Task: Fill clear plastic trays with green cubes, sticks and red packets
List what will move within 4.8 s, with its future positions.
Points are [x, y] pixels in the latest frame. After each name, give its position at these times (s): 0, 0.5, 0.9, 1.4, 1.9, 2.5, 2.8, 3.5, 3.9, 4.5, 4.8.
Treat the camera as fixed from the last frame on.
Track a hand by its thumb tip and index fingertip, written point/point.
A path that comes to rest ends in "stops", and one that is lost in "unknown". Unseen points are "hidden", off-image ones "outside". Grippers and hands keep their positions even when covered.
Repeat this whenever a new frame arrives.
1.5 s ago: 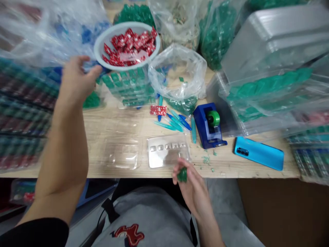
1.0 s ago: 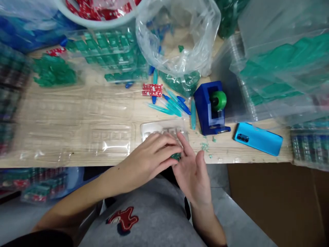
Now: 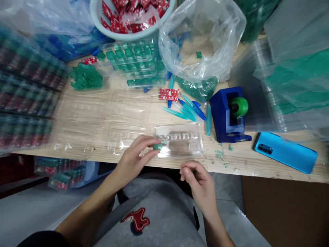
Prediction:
small green cube: [158, 146] [160, 139] stops
small green cube: [194, 167] [193, 164] [193, 162] [191, 170] [183, 168] [187, 174] [179, 167] [192, 165] [193, 176] [183, 178] [175, 170]
left hand: [158, 151]/[162, 144] [162, 144]/[165, 136] [166, 148]/[173, 137] [186, 170]/[189, 173] [182, 174]/[190, 168] [181, 174]/[193, 173] [180, 164]/[181, 167] [190, 170]/[192, 166] [184, 181]/[192, 187] [175, 183]/[186, 177] [169, 172]/[176, 167]
right hand: [183, 167]/[180, 168] [193, 162]/[190, 159] [220, 156]/[197, 145] [198, 184]/[201, 145] [186, 173]/[189, 174] [185, 178]/[192, 173] [207, 170]/[205, 165] [193, 177]/[199, 167] [195, 175]/[194, 171] [184, 174]/[184, 174] [181, 170]/[175, 165]

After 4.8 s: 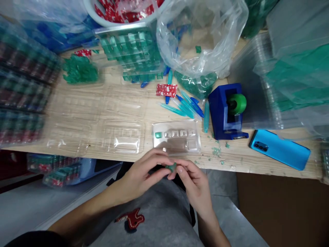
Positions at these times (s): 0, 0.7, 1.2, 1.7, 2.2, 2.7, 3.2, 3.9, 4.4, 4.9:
small green cube: [172, 167] [167, 139] [167, 134] stops
small green cube: hidden hidden hidden hidden hidden [184, 141] [177, 157] [173, 157] [173, 159] [171, 168]
small green cube: hidden hidden hidden hidden hidden [193, 151] [189, 163] [197, 170] [205, 171] [190, 179]
left hand: [166, 168]/[172, 163] [169, 141]/[173, 138] [210, 17]/[218, 12] unknown
right hand: [178, 166]/[172, 161] [184, 162]/[181, 155] [173, 176]/[177, 158] [164, 165]/[159, 152] [181, 171]/[175, 164] [201, 147]/[191, 136] [178, 165]/[179, 156] [183, 165]/[180, 169] [197, 171]/[192, 179] [180, 170]/[173, 167]

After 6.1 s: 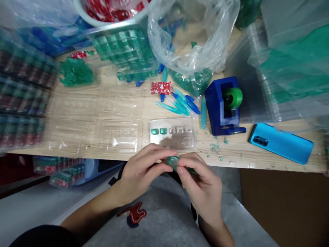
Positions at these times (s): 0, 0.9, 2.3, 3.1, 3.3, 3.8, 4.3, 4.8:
small green cube: [172, 162] [173, 131] stops
small green cube: [191, 170] [218, 163] [194, 161] [190, 163] [188, 164] [188, 161] [187, 164] [183, 162]
left hand: [172, 166]/[179, 154] [172, 134]/[176, 126] [190, 158]/[198, 156] [182, 158]/[187, 159] [181, 157]/[185, 163] [185, 165]/[189, 156] [185, 169]/[187, 163] [177, 163]/[184, 166]
right hand: [176, 168]/[172, 164] [208, 152]/[204, 148] [195, 165]/[195, 162] [192, 166]/[191, 167] [193, 167]/[193, 167] [191, 168]/[191, 166] [192, 167]/[191, 164] [185, 169]/[181, 161]

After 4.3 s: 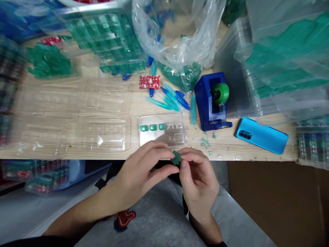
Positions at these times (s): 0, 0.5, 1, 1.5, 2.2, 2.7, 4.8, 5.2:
small green cube: [176, 158] [172, 157] [171, 158] [170, 158] [158, 159] [157, 168] [170, 126] [170, 126]
left hand: [174, 164]/[176, 158] [167, 158]/[173, 161] [163, 157]/[166, 160] [163, 157]/[168, 159] [153, 154]/[159, 153] [152, 162]/[162, 163] unknown
right hand: [181, 162]/[180, 159] [175, 163]/[171, 156] [177, 161]/[176, 160] [172, 162]/[168, 162] [165, 171]/[161, 165] [160, 168]/[158, 160] [179, 143]/[174, 136] [191, 140]/[184, 134]

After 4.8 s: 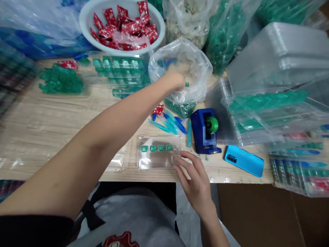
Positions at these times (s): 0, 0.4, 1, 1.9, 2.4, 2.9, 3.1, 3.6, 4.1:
small green cube: hidden hidden [179, 153] [173, 167] [158, 158] [167, 166] [174, 169] [173, 176] [174, 170]
right hand: [177, 166]/[174, 160] [187, 164]/[183, 158] [182, 158]/[186, 146] [177, 173]/[178, 163] [198, 166]/[199, 169] [205, 169]/[203, 159] [184, 176]/[184, 163] [170, 183]/[177, 168] [174, 177]/[175, 169]

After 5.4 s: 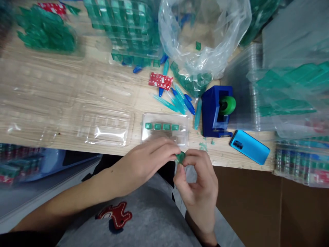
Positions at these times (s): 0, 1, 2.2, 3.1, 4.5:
small green cube: [180, 158] [170, 171] [173, 165] [186, 128] [186, 128]
left hand: [174, 158]/[181, 155] [169, 162]/[174, 163] [179, 169]/[178, 167] unknown
right hand: [181, 164]/[182, 169] [178, 172]/[170, 161] [179, 171]/[173, 158] [185, 128]/[184, 117] [210, 161]/[208, 153]

